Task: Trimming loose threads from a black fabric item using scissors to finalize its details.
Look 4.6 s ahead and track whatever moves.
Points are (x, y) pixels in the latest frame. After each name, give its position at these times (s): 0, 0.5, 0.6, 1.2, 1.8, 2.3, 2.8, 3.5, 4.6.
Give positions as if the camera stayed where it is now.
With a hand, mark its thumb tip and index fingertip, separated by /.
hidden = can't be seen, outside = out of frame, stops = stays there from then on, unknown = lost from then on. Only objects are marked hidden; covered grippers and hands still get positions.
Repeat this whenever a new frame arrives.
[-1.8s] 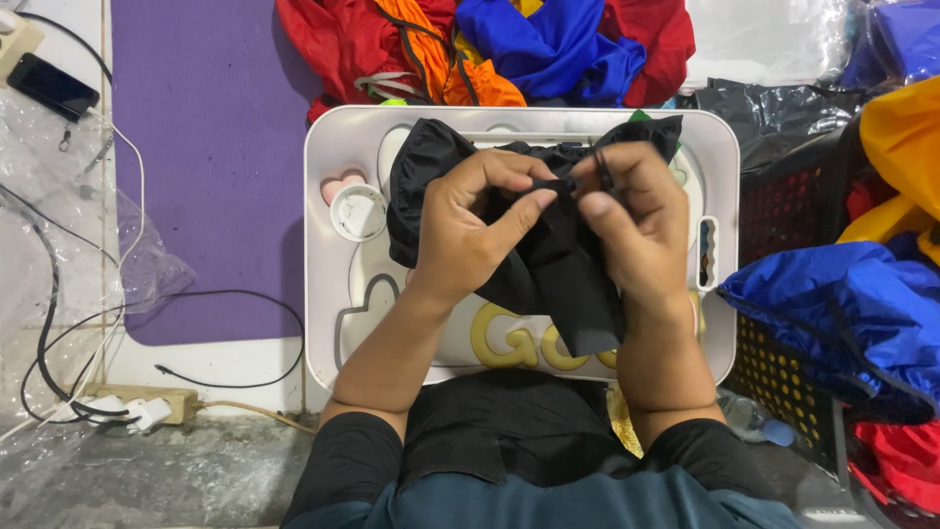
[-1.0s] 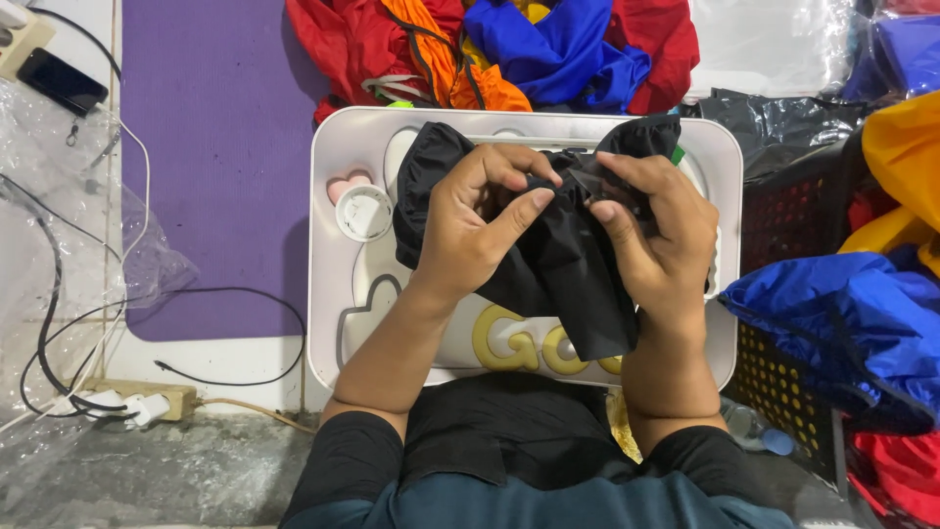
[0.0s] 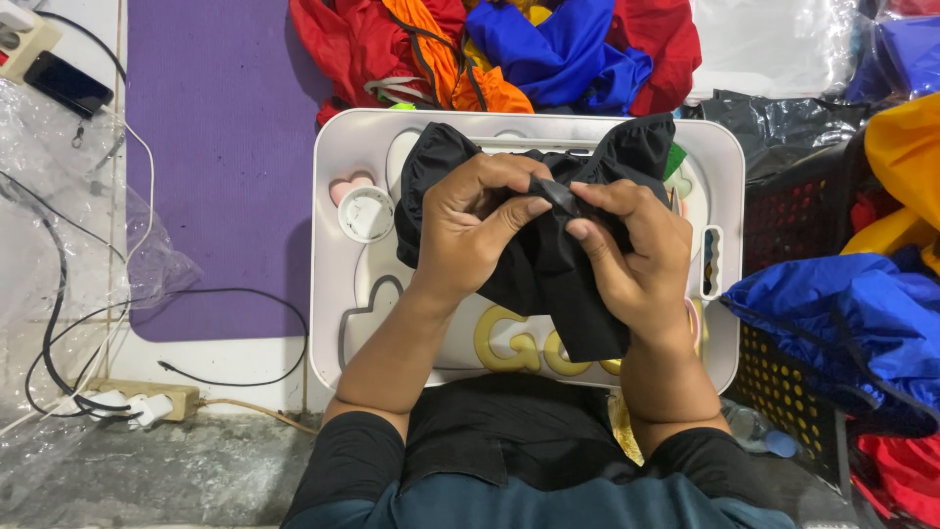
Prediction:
small black thread snips: (576, 204) (582, 209) (579, 210) (589, 208) (602, 203) (577, 210) (589, 205) (612, 186) (640, 214)
left hand: (549, 201)/(535, 193) (550, 200)/(543, 193) (552, 202)/(545, 196) (553, 202)/(545, 197) (550, 200)/(549, 195) (552, 208)/(548, 201) (551, 204)/(543, 199) (555, 197)/(538, 193) (563, 204)/(560, 196)
right hand: (576, 212)/(581, 185) (578, 220)/(585, 183) (574, 221)/(585, 185) (588, 225)/(596, 188) (602, 218)/(605, 181) (575, 227)/(583, 194) (591, 223)/(597, 185) (617, 200)/(617, 163) (589, 195)/(583, 187)

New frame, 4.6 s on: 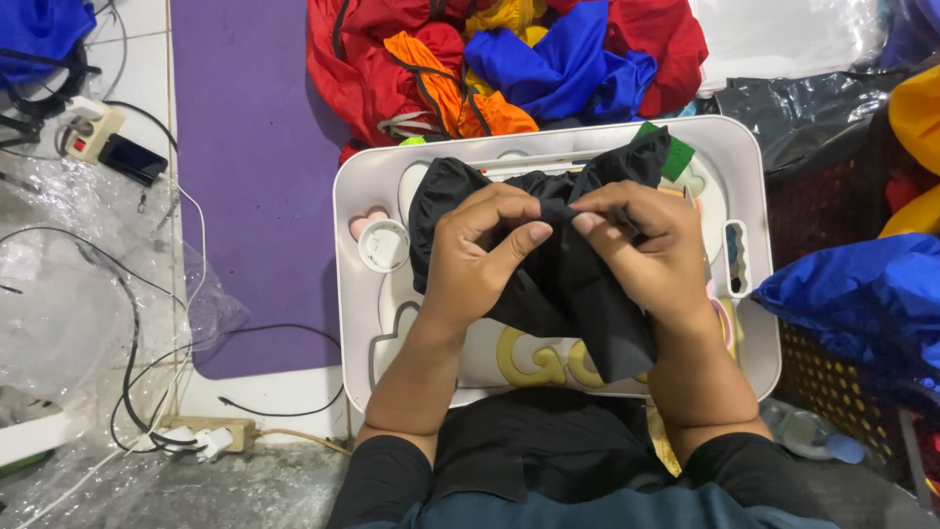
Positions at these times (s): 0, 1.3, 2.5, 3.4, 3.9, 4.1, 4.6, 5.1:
black fabric cover with elastic hem: (555, 259) (567, 249) (555, 261) (524, 271) (522, 273) (531, 273) (542, 277) (537, 278)
small black thread snips: (629, 225) (681, 192) (595, 252) (629, 204) (595, 258) (630, 252) (742, 194) (731, 180)
left hand: (549, 224)/(546, 217) (501, 238)/(519, 249) (543, 242)/(544, 237) (461, 232)/(460, 255) (506, 241)/(506, 247) (516, 251)/(505, 258) (461, 245)/(452, 260) (421, 238)/(438, 256)
right hand: (576, 212)/(569, 204) (628, 185)/(625, 185) (554, 248)/(557, 229) (590, 209)/(585, 213) (557, 255)/(557, 222) (567, 236)/(573, 249) (674, 199)/(675, 213) (670, 195)/(672, 212)

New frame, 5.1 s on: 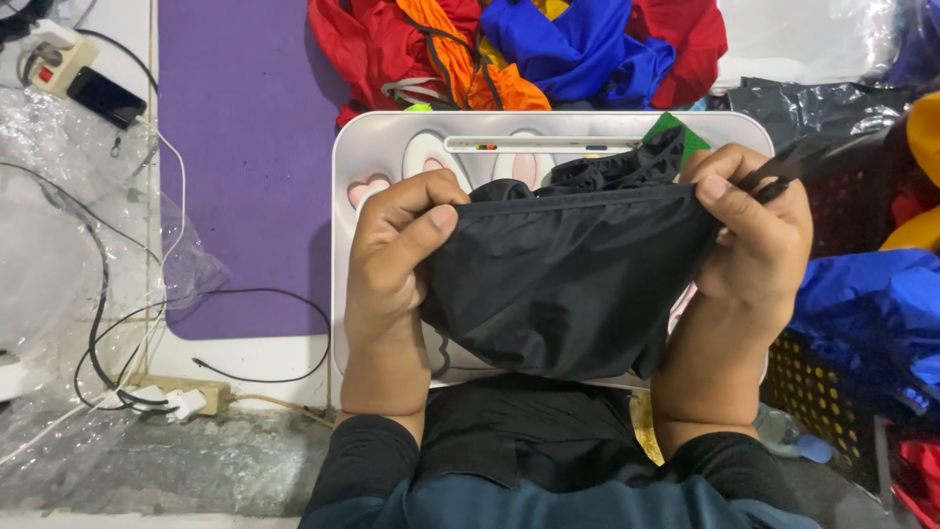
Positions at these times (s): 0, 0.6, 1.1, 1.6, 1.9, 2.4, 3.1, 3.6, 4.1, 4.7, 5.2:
black fabric cover with elastic hem: (561, 262) (558, 268) (561, 268) (553, 193) (556, 220) (552, 232) (578, 227) (571, 231) (566, 232) (577, 233) (582, 234)
small black thread snips: (773, 176) (762, 166) (712, 208) (721, 274) (707, 217) (707, 152) (694, 210) (715, 193) (725, 184) (697, 190) (702, 214)
left hand: (449, 208)/(461, 228) (441, 204)/(457, 218) (503, 218)/(498, 208) (419, 206)/(439, 222) (476, 171)/(480, 170) (478, 203)/(493, 218) (530, 205)/(516, 234) (503, 196)/(480, 245) (490, 192)/(472, 239) (543, 235)/(541, 247) (530, 221)/(514, 247)
right hand: (706, 187)/(703, 205) (710, 181)/(699, 202) (641, 184)/(649, 179) (751, 186)/(730, 207) (639, 176)/(645, 172) (680, 141)/(649, 114) (622, 203)/(625, 203) (647, 197)/(643, 205) (658, 198)/(654, 209) (641, 185)/(641, 194) (639, 198)/(633, 208)

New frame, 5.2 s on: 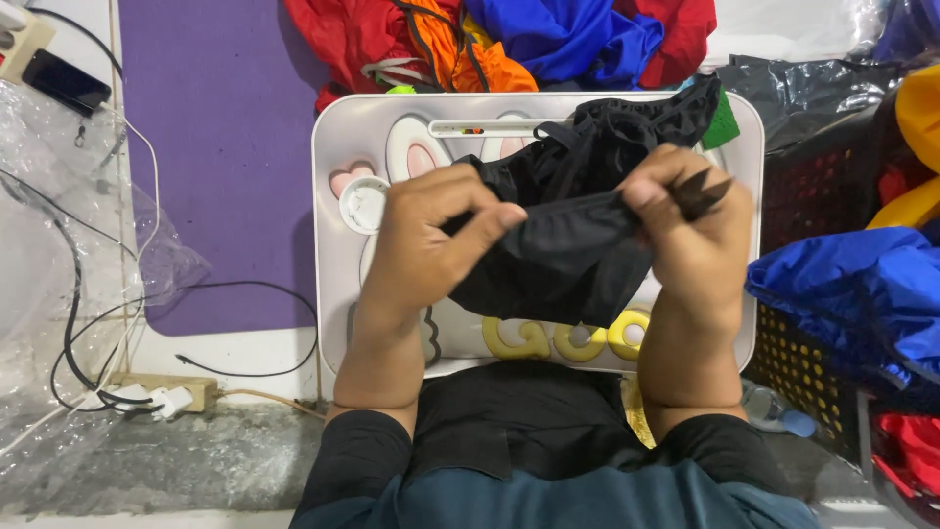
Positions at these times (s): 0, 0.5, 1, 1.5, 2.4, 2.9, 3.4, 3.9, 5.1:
black fabric cover with elastic hem: (576, 217) (552, 221) (550, 224) (507, 226) (489, 263) (550, 259) (556, 254) (551, 255) (548, 252)
small black thread snips: (698, 195) (744, 162) (756, 146) (761, 139) (780, 169) (791, 187) (842, 182) (813, 176) (737, 213)
left hand: (522, 205)/(506, 233) (456, 181)/(423, 234) (437, 181)/(425, 227) (275, 255)/(308, 269) (562, 239)/(577, 230) (519, 197)/(508, 214) (490, 185)/(471, 220) (487, 193)/(475, 224) (528, 215)/(506, 208)
right hand: (633, 179)/(626, 190) (681, 159)/(675, 181) (690, 149)/(684, 168) (724, 119)/(713, 101) (572, 270)/(548, 207) (714, 176)/(722, 193) (752, 162)/(758, 182) (733, 162)/(737, 178) (685, 157)/(694, 165)

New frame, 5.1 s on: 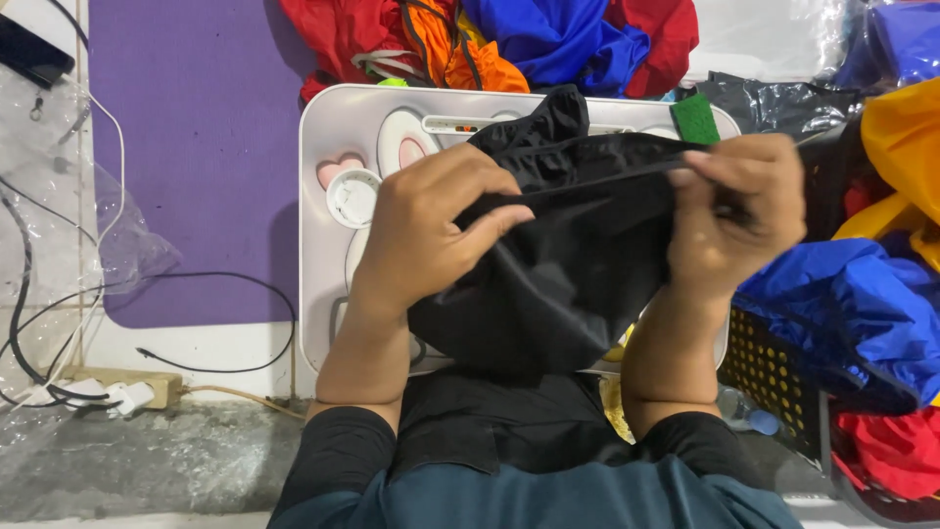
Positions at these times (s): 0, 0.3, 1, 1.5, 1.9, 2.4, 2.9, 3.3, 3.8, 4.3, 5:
black fabric cover with elastic hem: (551, 242) (568, 217) (571, 214) (541, 222) (544, 221) (645, 217) (693, 275) (530, 224) (556, 212) (550, 200) (538, 191)
small black thread snips: (734, 210) (793, 234) (852, 238) (780, 155) (769, 167) (878, 190) (809, 160) (759, 138) (788, 118) (806, 121) (775, 230)
left hand: (533, 205)/(513, 196) (467, 172)/(476, 200) (463, 180)/(481, 202) (499, 195)/(499, 218) (477, 225)/(494, 206) (510, 266)/(529, 228) (444, 339)/(464, 254) (357, 171)/(353, 140) (324, 182)/(319, 175) (312, 172)/(305, 169) (477, 196)/(478, 207)
right hand: (686, 154)/(695, 163) (771, 176)/(779, 176) (825, 190)/(833, 178) (716, 135)/(725, 146) (693, 152)/(707, 154) (863, 169)/(874, 179) outside (737, 139)/(747, 134) (765, 116)/(776, 131) (774, 119)/(772, 112) (739, 192)/(729, 183)

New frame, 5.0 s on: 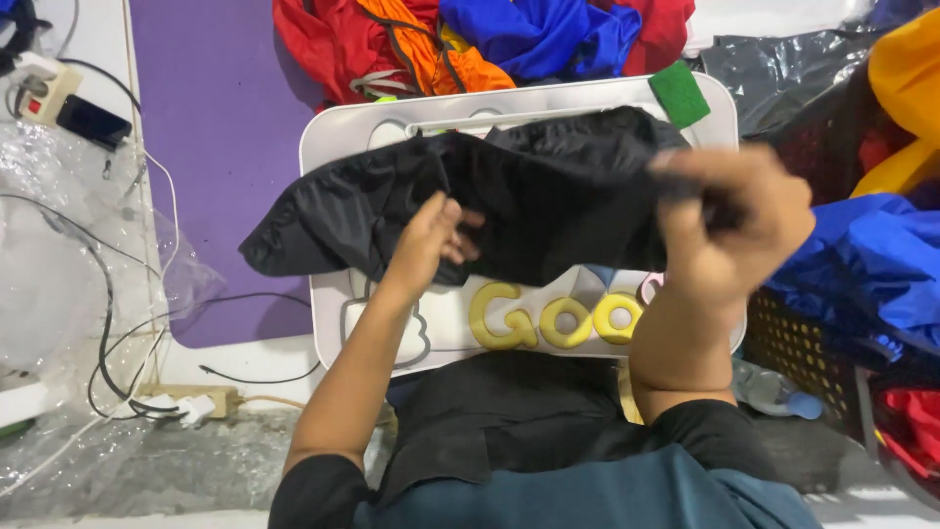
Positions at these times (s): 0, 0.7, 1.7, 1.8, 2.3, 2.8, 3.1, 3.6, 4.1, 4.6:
black fabric cover with elastic hem: (477, 198) (459, 204) (388, 179) (373, 182) (438, 180) (474, 215) (471, 224) (480, 256) (467, 288) (489, 350)
small black thread snips: (717, 210) (633, 179) (424, 337) (457, 323) hidden hidden hidden hidden hidden hidden
left hand: (455, 205)/(464, 215) (441, 194)/(424, 148) (305, 146)/(299, 115) (300, 135)/(299, 98) (419, 180)/(427, 143) (396, 232)/(393, 259) (411, 236)/(419, 152) (423, 262)/(451, 241) (440, 294)/(445, 262) (377, 345)/(389, 362)
right hand: (673, 175)/(667, 167) (583, 166)/(579, 174) (449, 340)/(440, 335) (484, 328)/(466, 316) (598, 257)/(622, 225) (609, 201)/(598, 189) (526, 247)/(527, 229) (538, 239)/(555, 187) (563, 258)/(572, 288) (567, 283)/(565, 296)

